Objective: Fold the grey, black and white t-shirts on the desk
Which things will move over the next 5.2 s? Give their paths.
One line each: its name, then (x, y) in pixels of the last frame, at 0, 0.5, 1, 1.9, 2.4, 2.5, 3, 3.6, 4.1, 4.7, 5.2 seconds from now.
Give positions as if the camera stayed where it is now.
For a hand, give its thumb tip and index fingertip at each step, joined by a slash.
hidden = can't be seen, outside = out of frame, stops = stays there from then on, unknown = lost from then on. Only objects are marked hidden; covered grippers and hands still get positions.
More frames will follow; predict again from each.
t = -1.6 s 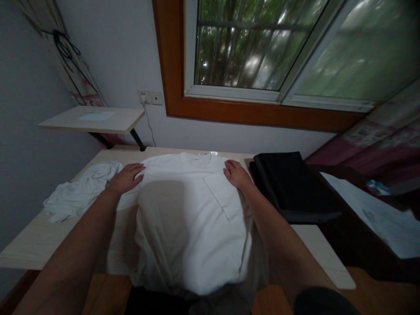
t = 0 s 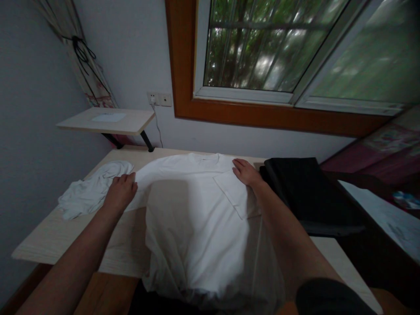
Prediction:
left hand: (136, 184)/(136, 175) (127, 186)/(129, 178) (123, 174)/(121, 167) (140, 170)/(132, 152) (164, 195)/(170, 189) (160, 193)/(164, 186) (146, 210)/(146, 191) (147, 210)/(148, 191) (140, 210)/(145, 200) (139, 210)/(146, 201) (139, 209)/(145, 204)
right hand: (234, 169)/(233, 161) (237, 169)/(236, 164) (238, 186)/(238, 178) (240, 188)/(239, 180) (240, 188)/(238, 180) (240, 188)/(238, 180) (197, 207)/(193, 199) (178, 205)/(178, 203) (182, 205)/(177, 202) (196, 182)/(193, 175) (197, 184)/(194, 178)

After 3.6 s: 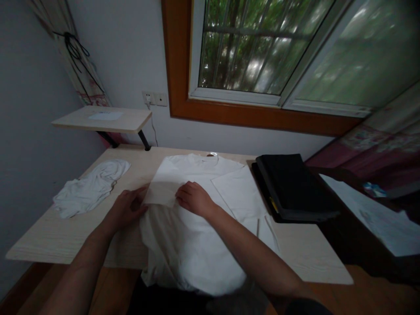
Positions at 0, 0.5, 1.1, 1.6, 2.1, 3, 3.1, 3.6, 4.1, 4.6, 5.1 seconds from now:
white t-shirt: (198, 220) (198, 220) (199, 219) (199, 219) (197, 218) (197, 217) (197, 217) (198, 218) (199, 218) (199, 217) (197, 209)
left hand: (146, 206)/(146, 188) (139, 207)/(144, 197) (138, 207)/(144, 198) (138, 206)/(144, 201) (154, 174)/(154, 176) (159, 162)/(160, 159) (162, 163)/(164, 160) (170, 176)/(170, 172) (166, 190)/(166, 187) (163, 190)/(162, 181) (160, 175)/(163, 167)
right hand: (177, 200)/(176, 198) (181, 200)/(176, 197) (193, 178)/(190, 172) (194, 180)/(191, 175) (195, 182)/(191, 175) (194, 182)/(189, 180) (194, 182)/(190, 180) (199, 186)/(194, 179) (244, 202)/(239, 195) (240, 199)/(237, 190) (234, 185)/(232, 178)

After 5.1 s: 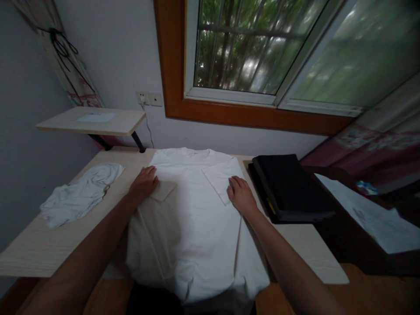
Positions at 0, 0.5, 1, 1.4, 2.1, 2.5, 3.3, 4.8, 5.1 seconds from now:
white t-shirt: (194, 213) (193, 207) (193, 205) (194, 205) (193, 207) (193, 202) (194, 199) (188, 204) (188, 206)
left hand: (156, 178)/(158, 170) (159, 169)/(159, 163) (159, 167)/(160, 160) (156, 175)/(160, 167) (149, 185)/(154, 177) (151, 177)/(155, 170) (153, 172)/(156, 166) unknown
right hand: (231, 187)/(229, 179) (228, 176)/(227, 169) (227, 174)/(226, 167) (230, 183)/(228, 175) (233, 189)/(231, 181) (231, 182)/(229, 174) (229, 174)/(228, 167) (234, 189)/(233, 180) (234, 189)/(233, 180)

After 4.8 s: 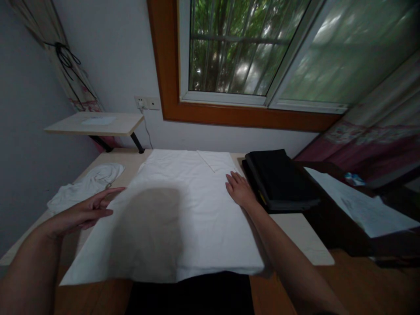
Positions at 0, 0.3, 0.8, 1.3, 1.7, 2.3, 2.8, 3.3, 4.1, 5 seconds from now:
right hand: (228, 184)/(227, 176) (228, 184)/(227, 176) (209, 182)/(211, 173) (204, 182)/(207, 174) (231, 185)/(232, 177) (235, 185)/(235, 178) (236, 185)/(236, 179) (236, 186)/(236, 181) (235, 183)/(233, 179) (232, 175)/(232, 171)

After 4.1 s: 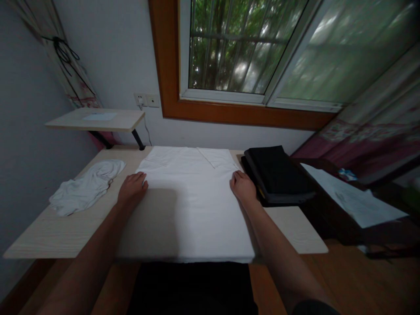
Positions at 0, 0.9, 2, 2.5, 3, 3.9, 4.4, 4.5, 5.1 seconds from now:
left hand: (146, 182)/(147, 175) (149, 173)/(150, 166) (138, 185)/(142, 177) (168, 181)/(171, 173) (158, 182)/(158, 172) (141, 188)/(143, 178) (137, 187)/(140, 180) (136, 187)/(138, 180) (127, 190)/(127, 184)
right hand: (235, 179)/(233, 175) (232, 171)/(231, 168) (237, 181)/(235, 175) (196, 177)/(198, 166) (213, 181)/(216, 172) (238, 185)/(237, 179) (240, 187)/(238, 182) (241, 187)/(239, 182) (242, 189)/(243, 183)

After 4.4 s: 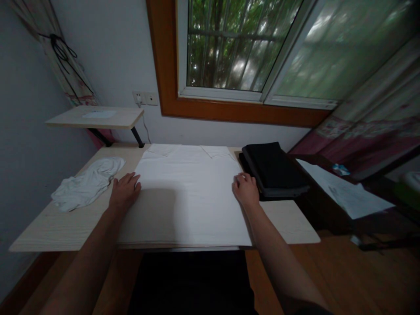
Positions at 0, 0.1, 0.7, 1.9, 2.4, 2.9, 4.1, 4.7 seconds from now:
white t-shirt: (186, 187) (186, 187) (186, 188) (186, 188) (185, 188) (185, 189) (184, 190) (169, 192)
left hand: (138, 184)/(140, 176) (137, 184)/(138, 176) (128, 186)/(128, 180) (129, 186)/(127, 188) (129, 186)/(126, 182) (127, 191)/(127, 186) (135, 179)/(135, 175) (137, 179)/(139, 178)
right hand: (237, 182)/(236, 177) (238, 182)/(237, 177) (240, 184)/(241, 178) (241, 184)/(245, 178) (244, 185)/(244, 179) (246, 188)/(246, 181) (241, 185)/(238, 179) (176, 174)/(173, 167)

